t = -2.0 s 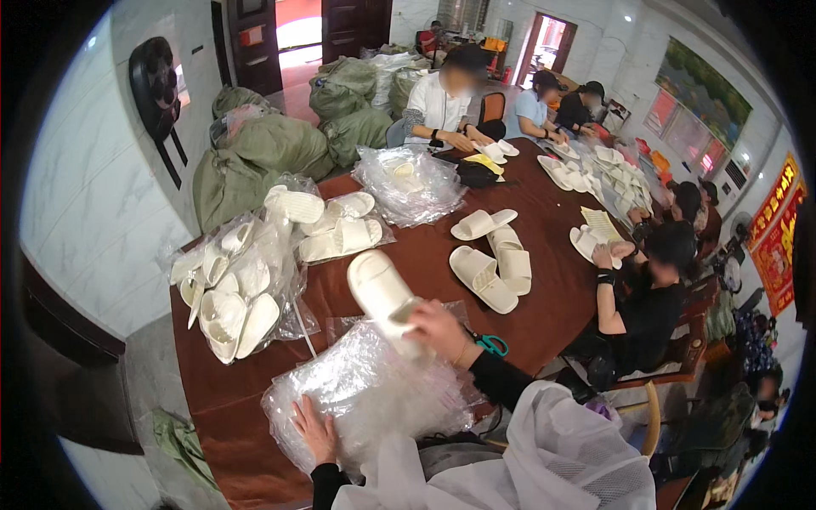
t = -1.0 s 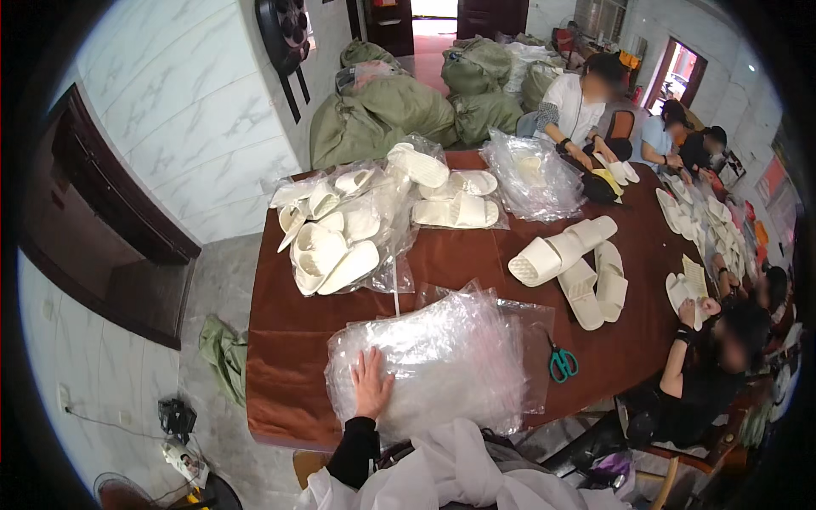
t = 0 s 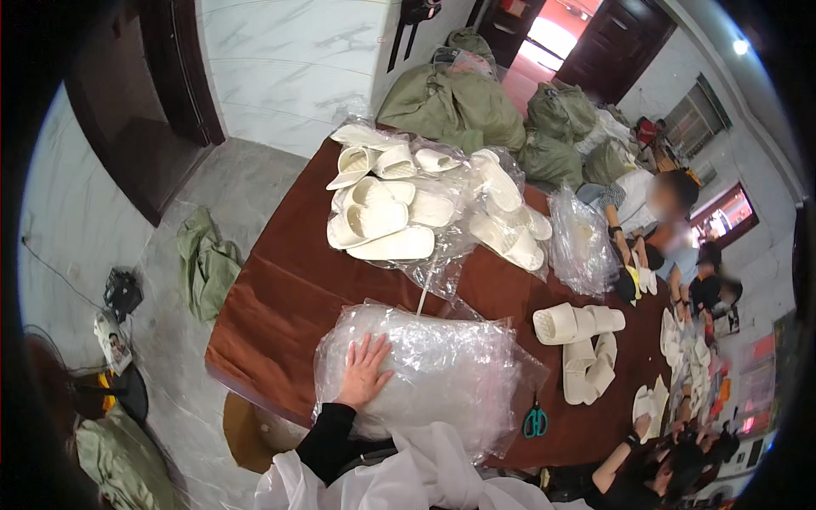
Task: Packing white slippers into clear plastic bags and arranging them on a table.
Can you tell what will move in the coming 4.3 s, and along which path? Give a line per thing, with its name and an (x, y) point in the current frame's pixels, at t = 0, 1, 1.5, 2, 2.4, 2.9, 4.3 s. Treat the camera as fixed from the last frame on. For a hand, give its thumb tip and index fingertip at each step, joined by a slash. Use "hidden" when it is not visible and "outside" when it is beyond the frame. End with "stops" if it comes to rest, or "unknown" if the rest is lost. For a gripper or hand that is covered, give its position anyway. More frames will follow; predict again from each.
white slipper: hidden (415, 188) (437, 355) (469, 375) (469, 375) (469, 375) (453, 375)
white slipper: hidden hidden (431, 394) (455, 411) (455, 411) (455, 411) (437, 411)
clear plastic bag: hidden (425, 202) (445, 371) (462, 385) (447, 381) (433, 384) (422, 380)
right hand: (449, 480)/(449, 482) (406, 189)/(402, 189) (532, 377)/(527, 369) (540, 402)/(530, 397) (506, 405)/(495, 398) (488, 404)/(480, 396) (471, 395)/(465, 390)

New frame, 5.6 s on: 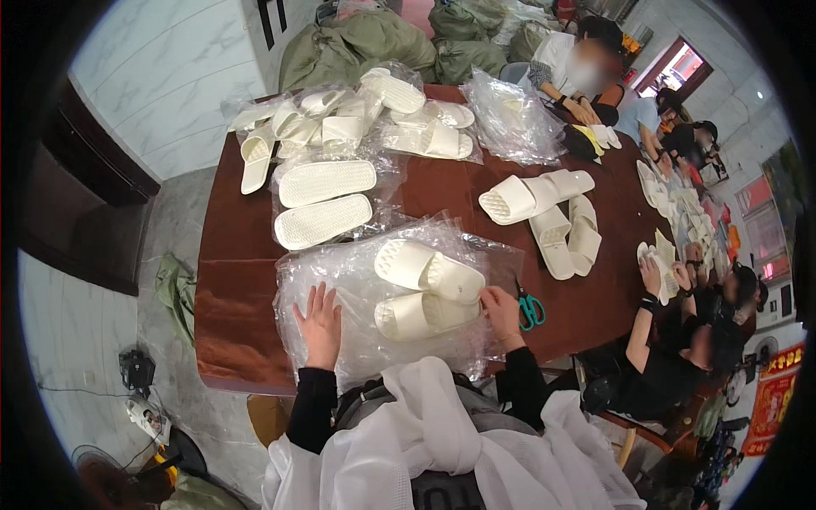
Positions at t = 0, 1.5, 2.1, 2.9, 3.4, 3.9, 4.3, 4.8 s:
teal-handled scissors: (528, 307) (523, 293) (417, 292) (507, 289) (513, 294) stops
white slipper: (428, 269) (422, 269) (422, 269) (422, 269) (422, 269) (422, 269) (422, 269) (408, 273)
white slipper: (425, 315) (425, 315) (425, 315) (425, 315) (425, 315) (415, 319) (499, 299) hidden
left hand: (338, 308)/(330, 290) (351, 299)/(351, 299) (363, 300)/(364, 300) (281, 242)/(267, 226) (239, 188)/(228, 176) (375, 291)/(373, 265) (374, 294)/(372, 265) (362, 300)/(361, 270)
right hand: (480, 294)/(481, 293) (506, 302)/(525, 285) (415, 311)/(415, 278) (497, 294)/(512, 280) (488, 289)/(492, 285) (431, 322)/(432, 319) (500, 325)/(509, 315) (434, 300)/(434, 292)

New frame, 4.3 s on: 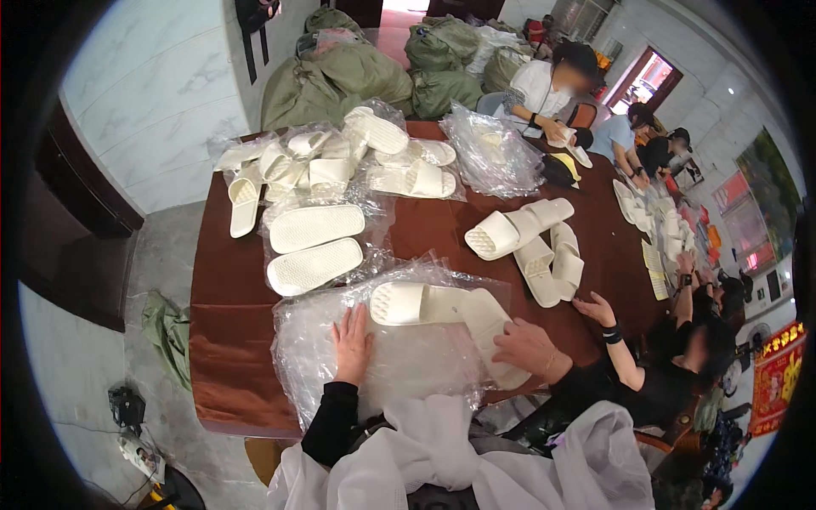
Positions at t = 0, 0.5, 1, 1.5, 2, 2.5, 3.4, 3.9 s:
white slipper: (418, 303) (404, 316) (563, 236) hidden hidden hidden hidden hidden
white slipper: (316, 226) (316, 226) (316, 226) (316, 226) (318, 209) (394, 318) (385, 308) (393, 315)
white slipper: (315, 265) (315, 265) (315, 265) (315, 265) (322, 256) (402, 373) (390, 364) (408, 366)
clear plastic bag: (326, 245) (326, 245) (326, 245) (326, 245) (329, 228) (416, 345) (395, 336) (387, 342)
left hand: (371, 336)/(367, 308) (359, 342)/(357, 314) (366, 338)/(361, 312) (372, 336)/(367, 313) (372, 339)/(366, 315) (369, 340)/(359, 312) (371, 338)/(361, 313) (326, 349)/(316, 326)
right hand: (495, 358)/(503, 348) (429, 339)/(429, 332) (556, 262)/(561, 255) (398, 244)/(401, 235) (344, 239)/(332, 238) (475, 365)/(465, 358) (411, 352)/(397, 335) (423, 351)/(410, 337)

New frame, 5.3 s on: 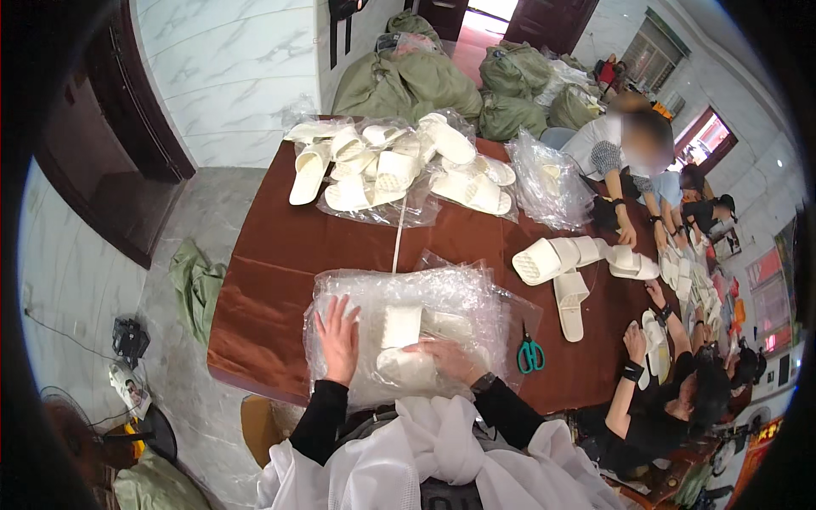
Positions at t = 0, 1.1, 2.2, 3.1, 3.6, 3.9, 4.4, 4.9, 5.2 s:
teal-handled scissors: (529, 352) (529, 352) (527, 354) (469, 350) (493, 335) (514, 350) (519, 351) stops
white slipper: (418, 326) (422, 303) (436, 306) (438, 306) (421, 308) stops
white slipper: (414, 367) (422, 352) (435, 354) (435, 354) (435, 354) (435, 354) (435, 354) (427, 356) (470, 334)
left hand: (358, 328)/(358, 308) (360, 335)/(362, 316) (428, 306)/(431, 302) (432, 294)/(429, 292) (406, 269)/(404, 266) (222, 307)/(227, 307) (215, 434)/(213, 435) (365, 338)/(367, 317) (377, 338)/(374, 310)
right hand: (424, 358)/(407, 349) (440, 334)/(430, 325) (523, 363)/(536, 345) (459, 359)/(473, 338) (481, 345)/(490, 332) (511, 345)/(520, 339) (505, 321)/(506, 315) (436, 357)/(437, 345) (479, 362)/(478, 344)

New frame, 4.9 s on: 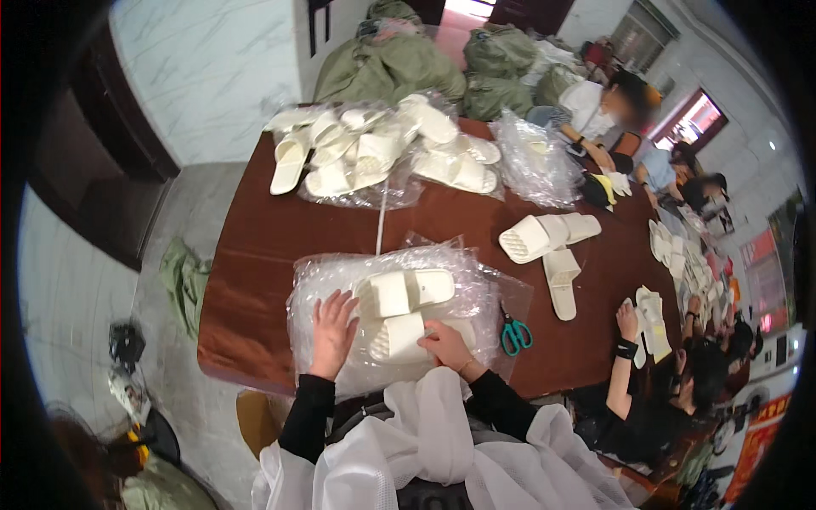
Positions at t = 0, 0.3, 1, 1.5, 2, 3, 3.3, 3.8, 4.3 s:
white slipper: (405, 291) (405, 291) (390, 303) (515, 258) (531, 237) stops
white slipper: (414, 339) (456, 314) hidden hidden (598, 295) stops
pair of white slippers: (456, 164) (456, 164) (456, 164) (456, 164) (456, 164) (486, 179) (519, 224) (417, 331) (417, 331)
clear plastic bag: (460, 168) (460, 168) (460, 168) (460, 168) (460, 168) (491, 175) (508, 209) (416, 321) (412, 331)
right hand: (423, 339)/(424, 328) (467, 343)/(465, 325) (419, 321)/(413, 313) (520, 285)/(526, 275) (510, 225)/(512, 221) (537, 174)/(543, 170) (556, 146)/(555, 138) (427, 249)/(422, 245) (479, 337)/(476, 335)

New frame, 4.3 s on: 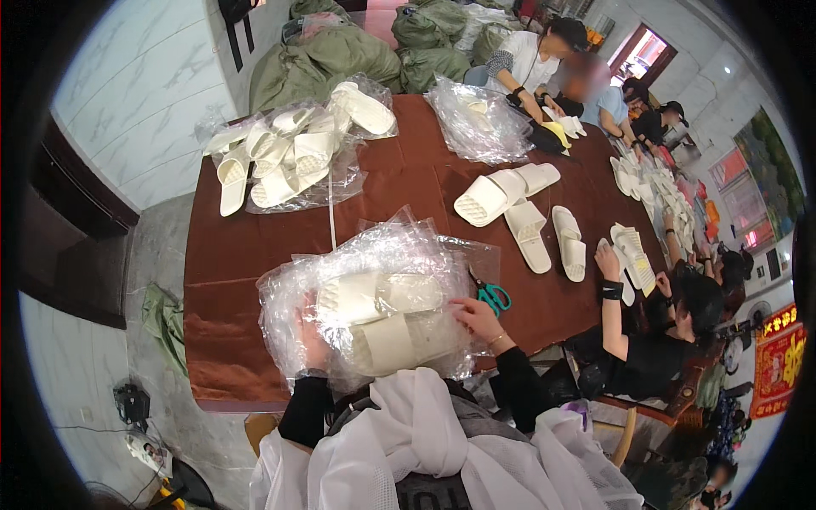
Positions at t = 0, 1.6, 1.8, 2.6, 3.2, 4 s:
pair of white slippers: (386, 319) (399, 312) (394, 313) (525, 242) (555, 197) (555, 197)
clear plastic bag: (389, 319) (374, 315) (355, 318) (372, 305) stops
left hand: (333, 317)/(321, 293) (264, 331)/(258, 311) (320, 332)/(303, 305) (316, 333)/(297, 310) (318, 333)/(301, 312) (269, 212)/(253, 209)
right hand: (458, 310)/(454, 309) (388, 311)/(389, 313) (383, 315)/(385, 313) (541, 231)/(544, 227) (383, 328)/(371, 301) (387, 333)/(376, 308)

